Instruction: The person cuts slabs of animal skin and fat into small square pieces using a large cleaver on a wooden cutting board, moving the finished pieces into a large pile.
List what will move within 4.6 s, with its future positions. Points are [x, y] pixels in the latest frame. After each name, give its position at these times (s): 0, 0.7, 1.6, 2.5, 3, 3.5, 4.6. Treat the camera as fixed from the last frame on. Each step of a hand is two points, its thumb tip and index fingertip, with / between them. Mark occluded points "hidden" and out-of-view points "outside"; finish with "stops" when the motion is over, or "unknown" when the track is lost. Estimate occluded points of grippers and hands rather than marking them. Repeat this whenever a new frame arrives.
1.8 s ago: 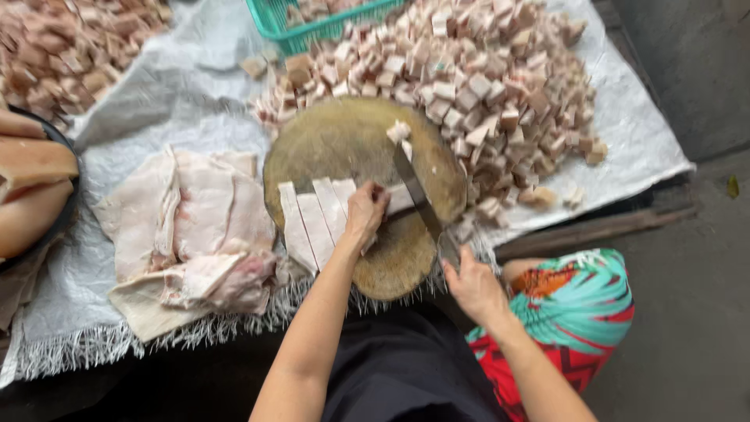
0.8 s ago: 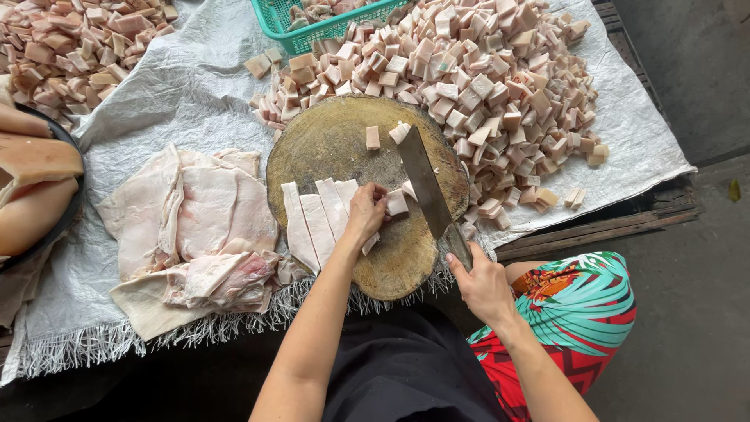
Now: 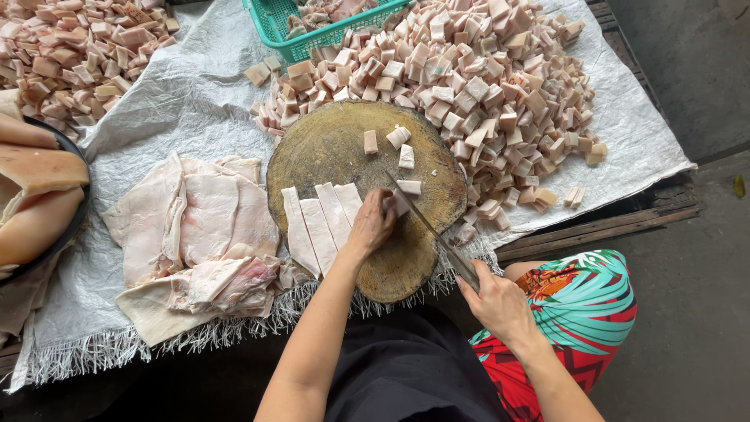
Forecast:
large metal cleaver: [429, 227] [434, 200] [424, 201] [436, 208] [429, 168] [426, 212] [425, 251]
pale strip of skin: [395, 206] [405, 222] [391, 201] hidden hidden hidden hidden
pale strip of skin: [349, 204] [349, 204] [349, 204] [389, 193] [385, 210] [376, 215] [381, 228]
left hand: [390, 208]/[389, 193] [401, 233]/[400, 210] [387, 212]/[385, 193] [372, 202]/[367, 189] [363, 216]/[357, 212] [360, 214]/[354, 209] [368, 219]/[370, 217]
right hand: [461, 280]/[472, 263] [454, 258]/[460, 256] [443, 266]/[450, 266] [453, 266]/[468, 263] [455, 260]/[469, 242] [452, 272]/[459, 267] [454, 310]/[471, 305]

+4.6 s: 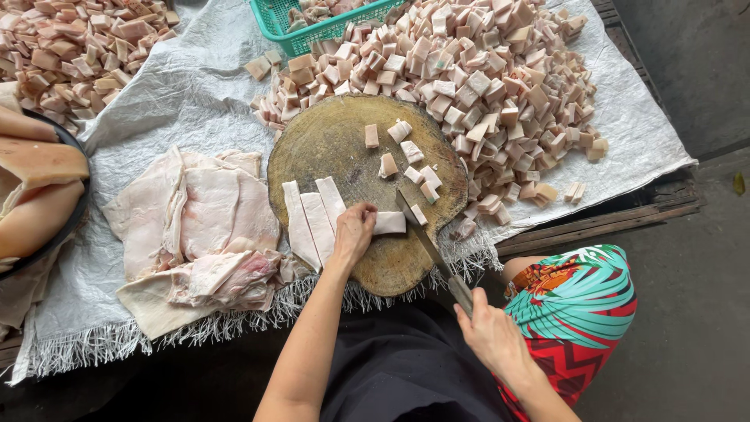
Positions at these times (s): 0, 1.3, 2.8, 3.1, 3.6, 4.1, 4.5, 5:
large metal cleaver: [429, 246] [415, 212] [462, 174] [426, 207] [445, 197] [448, 198] [423, 144] [424, 155]
pale strip of skin: [384, 223] [378, 206] hidden hidden hidden hidden hidden hidden
pale strip of skin: [332, 203] [332, 203] [332, 203] [340, 214] [405, 236] [400, 219] [377, 208] [378, 205]
left hand: [372, 213]/[374, 211] [370, 204]/[370, 199] [354, 153]/[349, 140] [340, 192]/[324, 178] [396, 190]/[401, 167] [372, 216]/[367, 215] [358, 216]/[353, 214] [365, 213]/[364, 209]
right hand: [458, 305]/[475, 300] [442, 269]/[452, 266] [473, 243]/[481, 236] [451, 262]/[465, 250] [463, 259]/[478, 251] [461, 257]/[473, 255] [442, 236]/[454, 233] [447, 225]/[457, 221]

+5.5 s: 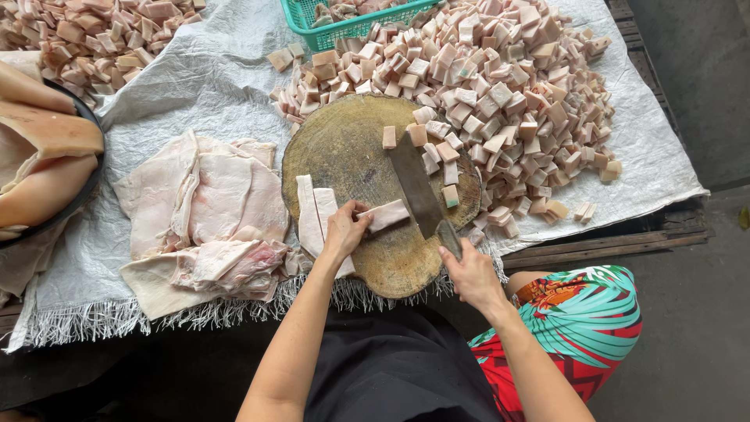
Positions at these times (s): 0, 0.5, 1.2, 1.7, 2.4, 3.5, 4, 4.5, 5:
large metal cleaver: [420, 193] [405, 200] [396, 203] [413, 191] [441, 200] [419, 152] [407, 186] [397, 199] [420, 128]
pale strip of skin: [326, 211] [326, 211] [326, 211] [336, 234] [391, 207] [375, 211] [372, 216] [377, 217] [381, 215]
left hand: [370, 215]/[366, 213] [378, 210]/[375, 205] [381, 212]/[375, 208] [324, 195]/[317, 176] [370, 190]/[368, 183] [354, 218]/[350, 213] [354, 219]/[352, 216] [363, 217]/[360, 213] [371, 215]/[369, 212]
right hand: [443, 251]/[451, 256] [424, 253]/[440, 249] [416, 258]/[433, 252] [438, 265]/[445, 259] [455, 257]/[470, 247] [443, 228]/[453, 218] [430, 241]/[439, 243] [415, 250]/[433, 244] [435, 233]/[444, 230]

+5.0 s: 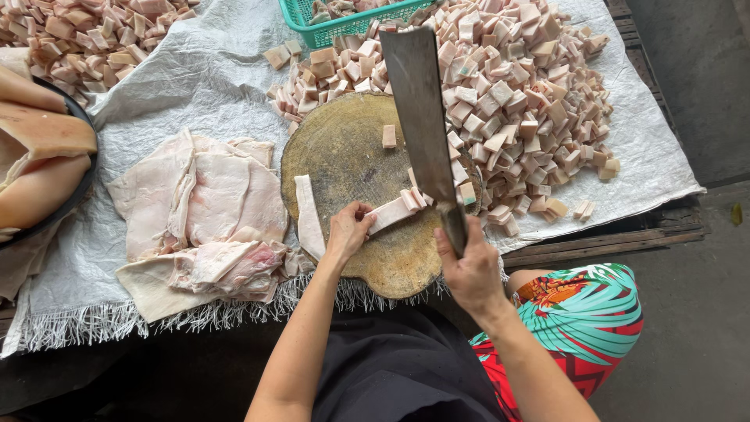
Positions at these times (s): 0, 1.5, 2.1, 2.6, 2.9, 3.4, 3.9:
large metal cleaver: [424, 129] [389, 200] [393, 194] [422, 202] [433, 197] [419, 168] [401, 187]
tapered pale strip of skin: [308, 219] [308, 219] [309, 221] [320, 208] [383, 190] [370, 212] [357, 219]
left hand: [373, 215]/[370, 212] [375, 206]/[373, 202] [315, 218]/[294, 205] [332, 225]/[318, 221] [363, 201]/[367, 195] [338, 228]/[332, 225] [338, 233]/[331, 226]
right hand: [439, 234]/[447, 231] [412, 253]/[429, 248] [423, 269]/[431, 259] [447, 259]/[460, 253] [446, 260]/[459, 258] [442, 242]/[453, 234] [428, 240]/[442, 241]

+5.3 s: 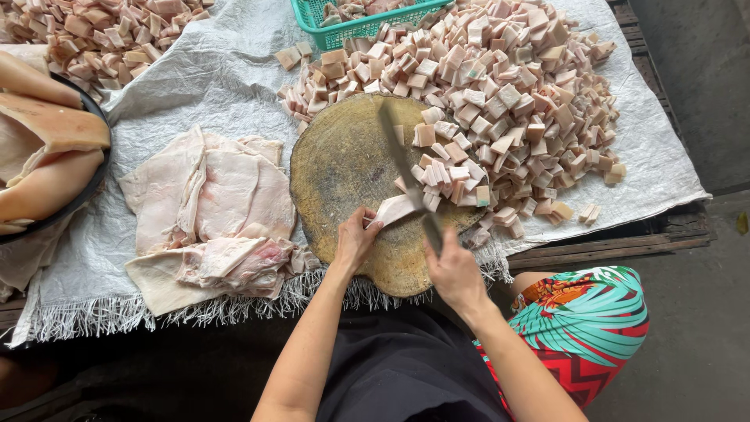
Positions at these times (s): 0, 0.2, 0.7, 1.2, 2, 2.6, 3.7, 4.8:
large metal cleaver: [407, 173] [405, 189] [397, 181] [412, 139] [486, 172] [510, 160] [560, 116] [495, 167]
bunch of small skin cubes: [450, 173] [450, 173] [450, 173] [450, 173] [435, 178] [458, 130] [509, 78] [512, 72]
left hand: [379, 222]/[374, 218] [377, 223]/[372, 220] [383, 223]/[376, 221] [379, 220]/[377, 222] [404, 214]/[392, 200] [483, 180]/[465, 123] [519, 101]/[517, 74] [473, 98]/[475, 75]
right hand: [427, 244]/[442, 240] [425, 245]/[442, 243] [418, 248]/[434, 245] [433, 240]/[444, 238] [488, 235]/[487, 242] [497, 219]/[503, 225] [541, 168]/[541, 179] [486, 220]/[492, 221]

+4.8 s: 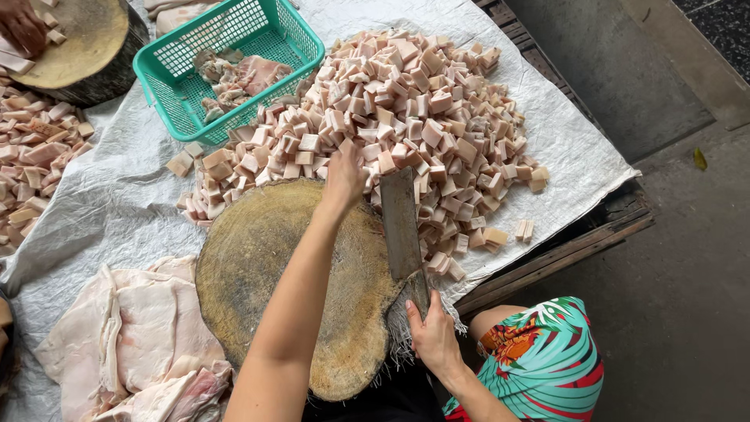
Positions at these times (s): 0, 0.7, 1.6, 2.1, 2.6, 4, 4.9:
large metal cleaver: [403, 237] [347, 256] [313, 274] [310, 272] [311, 273] [374, 269] [430, 267]
flat pale slab of skin: [80, 340] [80, 340] [102, 337] [107, 300] [154, 308] [312, 268] [328, 280]
left hand: [363, 168]/[357, 144] [134, 381]/[133, 370] [104, 373]/[92, 368] [113, 331]/[128, 328] [169, 367]/[149, 344] [261, 287]/[264, 282] [249, 376]/[274, 359]
right hand: [406, 302]/[419, 294] [370, 326]/[383, 310] [341, 334]/[358, 314] [339, 334]/[357, 315] [339, 336]/[359, 311] [393, 335]/[410, 324] [433, 342]/[440, 338]

